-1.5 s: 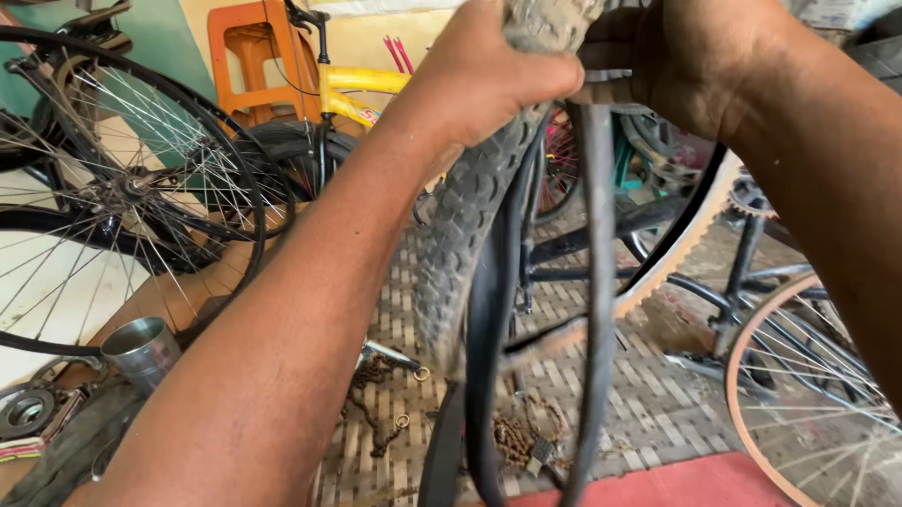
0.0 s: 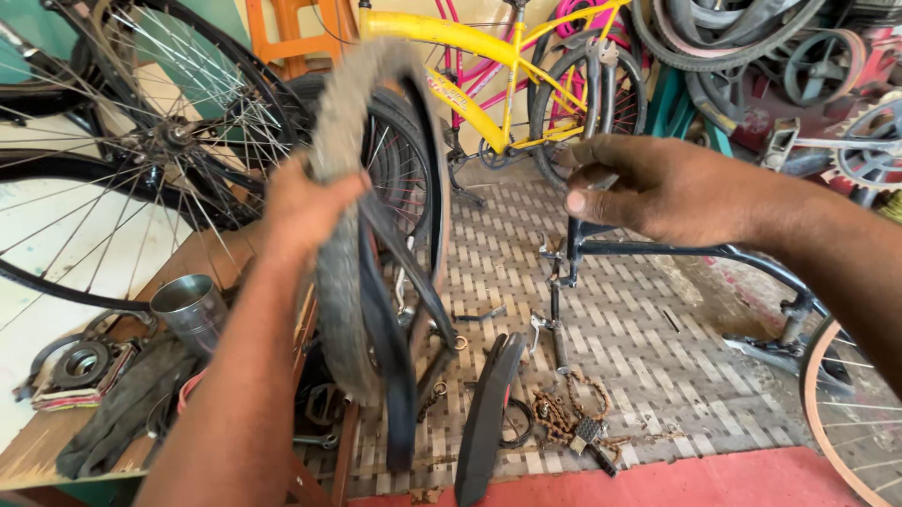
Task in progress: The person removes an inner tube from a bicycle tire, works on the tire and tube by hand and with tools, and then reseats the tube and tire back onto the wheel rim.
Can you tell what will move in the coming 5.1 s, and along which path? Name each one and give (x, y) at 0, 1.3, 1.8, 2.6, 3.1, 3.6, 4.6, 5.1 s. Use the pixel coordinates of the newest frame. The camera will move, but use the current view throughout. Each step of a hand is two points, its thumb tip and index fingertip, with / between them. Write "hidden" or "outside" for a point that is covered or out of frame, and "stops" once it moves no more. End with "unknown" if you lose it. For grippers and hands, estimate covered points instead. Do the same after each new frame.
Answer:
loose bicycle tire with black inner tube: (383, 239) (390, 264) hidden hidden hidden hidden hidden hidden
bare rusty spoked wheel rim: (863, 415) (863, 415) outside outside outside outside hidden hidden
left hand: (372, 177)/(334, 154) (602, 221)/(576, 186) outside outside outside outside outside unknown
right hand: (565, 203)/(566, 163) outside outside outside outside outside outside outside

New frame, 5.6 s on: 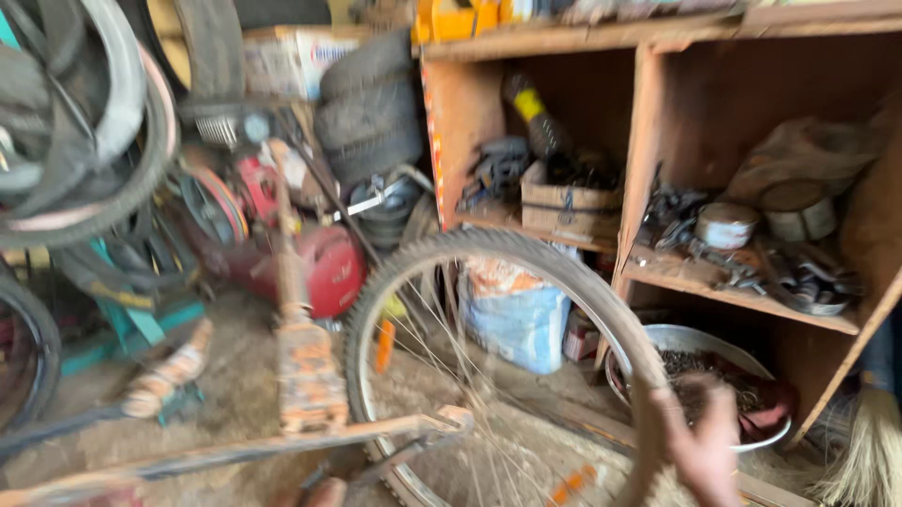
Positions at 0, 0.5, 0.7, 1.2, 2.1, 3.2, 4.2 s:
wheel with knobby tire and orange reflectors: (507, 387) (550, 483) outside outside hidden hidden hidden
left hand: outside/(320, 474) outside/(349, 490) outside/(368, 483) outside/(382, 483) unknown
right hand: (652, 384)/(686, 366) (657, 380)/(672, 330) outside/(853, 500) outside unknown

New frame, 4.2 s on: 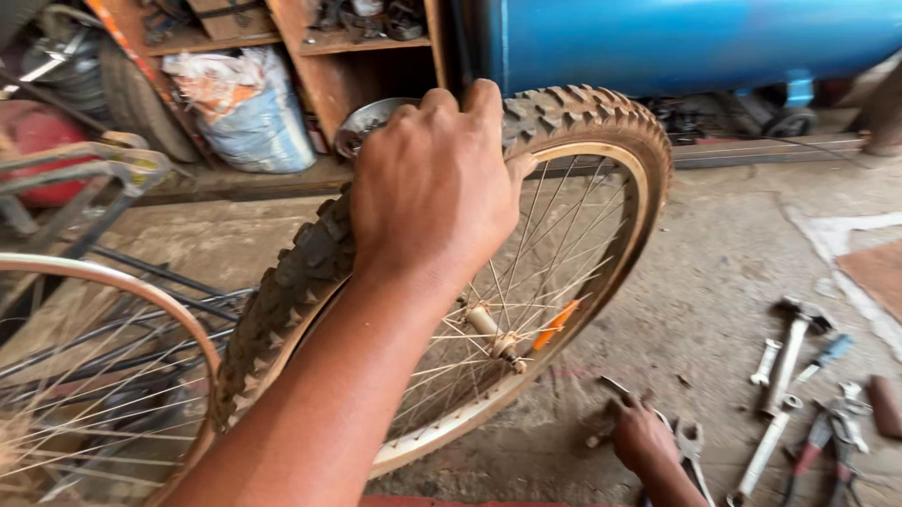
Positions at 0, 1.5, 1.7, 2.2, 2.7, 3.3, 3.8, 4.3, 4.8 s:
wheel with knobby tire and orange reflectors: (472, 310) (241, 472) (249, 474) (256, 453) (272, 451) (268, 429) (274, 428) (263, 440) (273, 464)
short flat metal tool: (603, 434) hidden (245, 298) (262, 287) (279, 278) (334, 303) (337, 305) (347, 329) hidden
left hand: (526, 159)/(465, 107) (226, 353)/(137, 292) (222, 347)/(184, 309) (221, 351)/(157, 316) (224, 344)/(164, 308) (233, 355)/(166, 311) (271, 319)/(173, 218) (253, 333)/(147, 244) (342, 297)/(275, 222)
right hand: (613, 427)/(600, 407) (284, 257)/(300, 226) (261, 252)/(284, 254) (292, 287)/(323, 297) (332, 305)/(344, 308) (315, 318)/(332, 297) (312, 345)/(334, 315) (332, 373)/(347, 346) (573, 288)/(579, 297)

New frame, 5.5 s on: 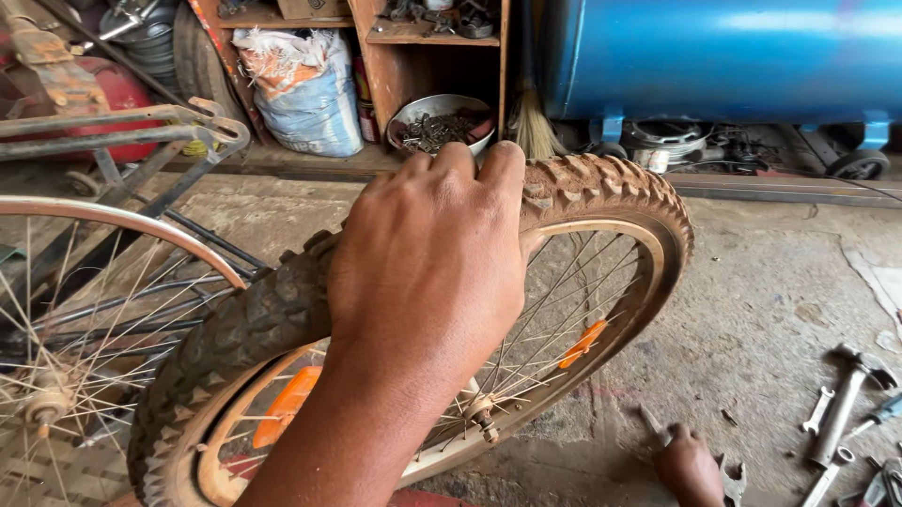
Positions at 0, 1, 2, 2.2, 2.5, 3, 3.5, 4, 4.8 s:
wheel with knobby tire and orange reflectors: (451, 359) outside outside outside (274, 494) (292, 474) (331, 444) (322, 439) (318, 461)
long bent metal tire lever: (653, 427) hidden (339, 389) (360, 364) (332, 358) (364, 320) (272, 427) (343, 290) (266, 313)
left hand: (521, 234)/(483, 170) (198, 414)/(122, 273) (287, 388)/(233, 308) (292, 369)/(216, 263) (287, 333)/(220, 251) (276, 341)/(207, 263) (266, 281)/(224, 232) (239, 311)/(202, 249) (267, 324)/(221, 255)
right hand: (645, 441)/(670, 412) (553, 306)/(535, 246) (420, 344)/(424, 353) (418, 369)/(413, 351) (346, 360)/(330, 362) (431, 285)/(433, 285) (318, 382)/(324, 360) (425, 270)/(423, 265) (417, 232)/(413, 250)

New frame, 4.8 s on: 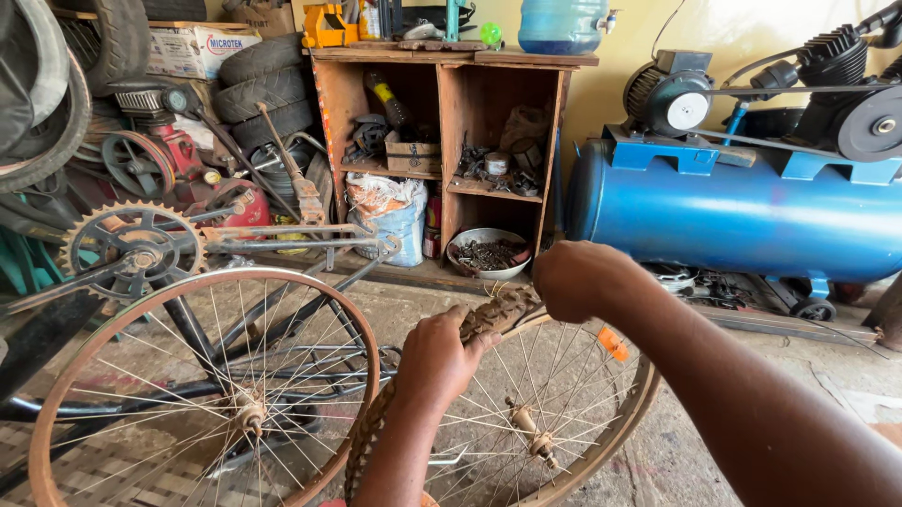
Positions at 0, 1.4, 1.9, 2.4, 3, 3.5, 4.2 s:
wheel with knobby tire and orange reflectors: (514, 415) (519, 415) (509, 408) (502, 420) (496, 423) (488, 415) (491, 418)
long bent metal tire lever: (533, 318) (540, 319) (518, 343) (564, 334) (574, 320) (525, 340) (552, 354)
left hand: (505, 333)/(462, 304) (511, 331)/(468, 311) (485, 342)/(459, 306) (503, 324)/(457, 291) (532, 322)/(505, 300) (500, 334)/(482, 283) (492, 339)/(464, 289)
right hand: (575, 297)/(566, 308) (583, 299)/(572, 307) (510, 364)/(500, 368) (581, 335)/(564, 328) (613, 314)/(602, 323) (516, 359)/(502, 362) (562, 365)/(562, 384)

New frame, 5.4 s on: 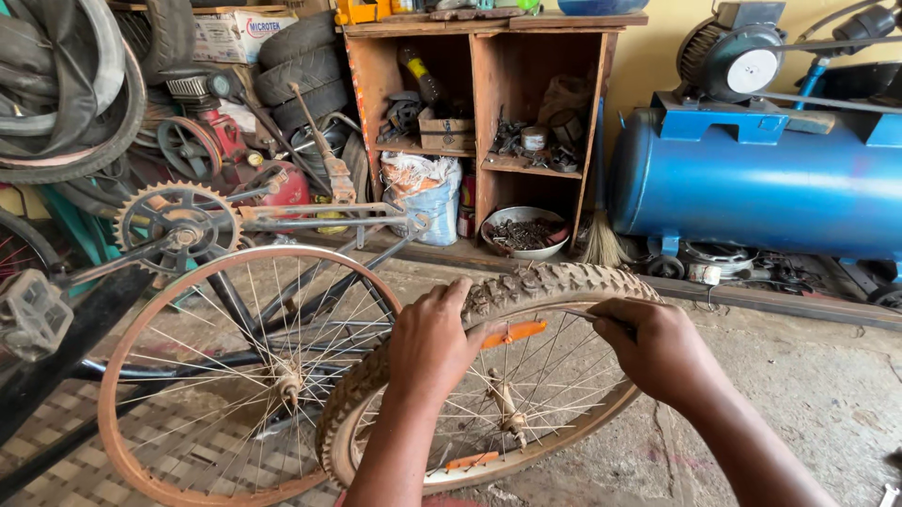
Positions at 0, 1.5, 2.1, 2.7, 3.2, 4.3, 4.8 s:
wheel with knobby tire and orange reflectors: (496, 387) (488, 377) (447, 371) (458, 389) (550, 388) (538, 386) (537, 390)
long bent metal tire lever: (589, 317) (519, 315) (591, 315) (593, 292) (584, 306) (540, 322) (534, 315)
left hand: (497, 329)/(462, 280) (471, 312)/(452, 270) (391, 289)/(334, 268) (476, 306)/(440, 269) (490, 322)/(458, 289) (499, 326)/(476, 282) (481, 336)/(456, 289)
right hand: (593, 324)/(596, 312) (526, 328)/(522, 322) (601, 330)/(592, 338) (581, 311)/(567, 309) (605, 314)/(600, 303) (543, 340)/(531, 340) (556, 313)/(537, 304)

